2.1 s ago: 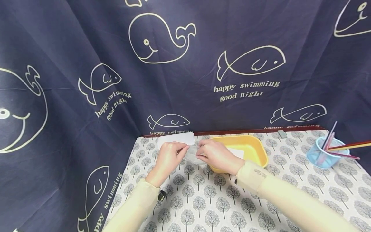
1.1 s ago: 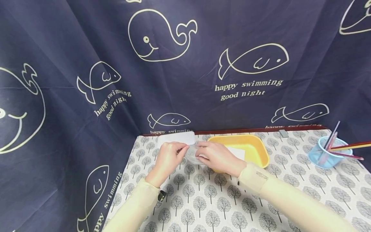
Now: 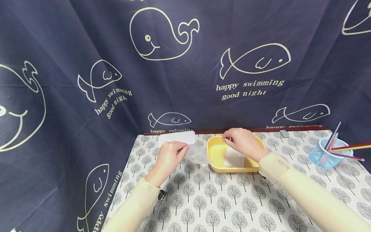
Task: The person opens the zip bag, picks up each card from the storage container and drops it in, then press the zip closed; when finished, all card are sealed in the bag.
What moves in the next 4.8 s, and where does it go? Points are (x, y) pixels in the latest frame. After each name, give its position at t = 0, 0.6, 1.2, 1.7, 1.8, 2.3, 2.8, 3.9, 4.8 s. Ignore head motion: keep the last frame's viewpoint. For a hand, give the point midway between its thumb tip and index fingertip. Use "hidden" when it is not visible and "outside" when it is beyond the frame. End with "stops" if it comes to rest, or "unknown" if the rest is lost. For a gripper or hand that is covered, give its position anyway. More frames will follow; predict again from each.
white paper card: (234, 158) (234, 158) (234, 158) (234, 158) (234, 158) (234, 158) (235, 154) (236, 154) (235, 144)
right hand: (227, 140) (241, 150) (241, 162) (240, 163) (240, 163) (239, 159) (242, 151) (242, 149) (242, 141)

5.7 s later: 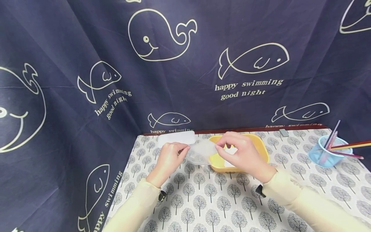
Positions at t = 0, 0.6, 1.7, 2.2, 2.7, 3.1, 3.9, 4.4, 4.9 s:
white paper card: (205, 148) (199, 156) (195, 156) (194, 155) hidden hidden hidden hidden hidden
right hand: (221, 149) (211, 156) (204, 160) (203, 162) (204, 156) (214, 146) (240, 150) (240, 162) (240, 162)

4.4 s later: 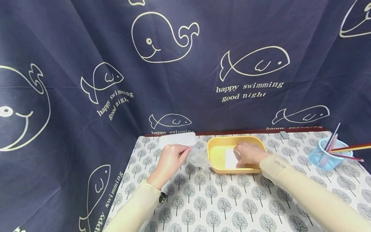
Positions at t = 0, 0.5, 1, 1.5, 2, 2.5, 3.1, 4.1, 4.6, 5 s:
white paper card: (232, 159) (232, 159) (232, 159) (239, 159) (243, 155) (240, 141) (223, 136) (210, 159) (207, 160) (205, 160)
right hand: (241, 164) (241, 164) (239, 157) (242, 153) (243, 151) (239, 140) (229, 140) (213, 156) (208, 159) (207, 161)

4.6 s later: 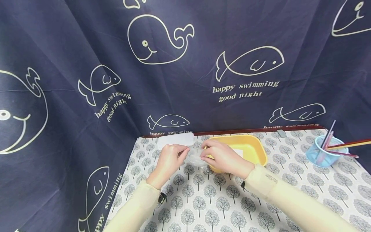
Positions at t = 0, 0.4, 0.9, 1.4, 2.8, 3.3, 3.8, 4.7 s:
white paper card: (238, 153) (238, 153) (238, 153) (238, 153) (238, 153) (238, 153) (238, 153) (230, 155)
right hand: (205, 159) (204, 160) (202, 162) (201, 162) (236, 148) (237, 158) (238, 159) (238, 153)

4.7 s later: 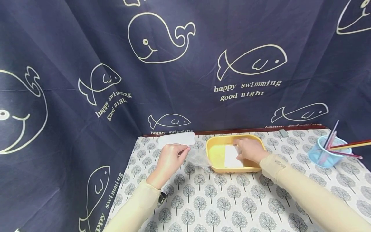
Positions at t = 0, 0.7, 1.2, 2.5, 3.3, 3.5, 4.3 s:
white paper card: (232, 157) (235, 155) (234, 148) (202, 152) (195, 156) stops
right hand: (239, 152) (244, 147) (247, 144) (219, 155) (206, 158) (204, 159) (203, 160)

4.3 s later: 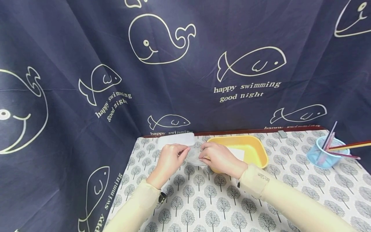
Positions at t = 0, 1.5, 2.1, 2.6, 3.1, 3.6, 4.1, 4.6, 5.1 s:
right hand: (203, 160) (232, 144) (238, 160) (237, 161) (236, 160) (233, 159) (232, 157) (237, 153) (241, 150)

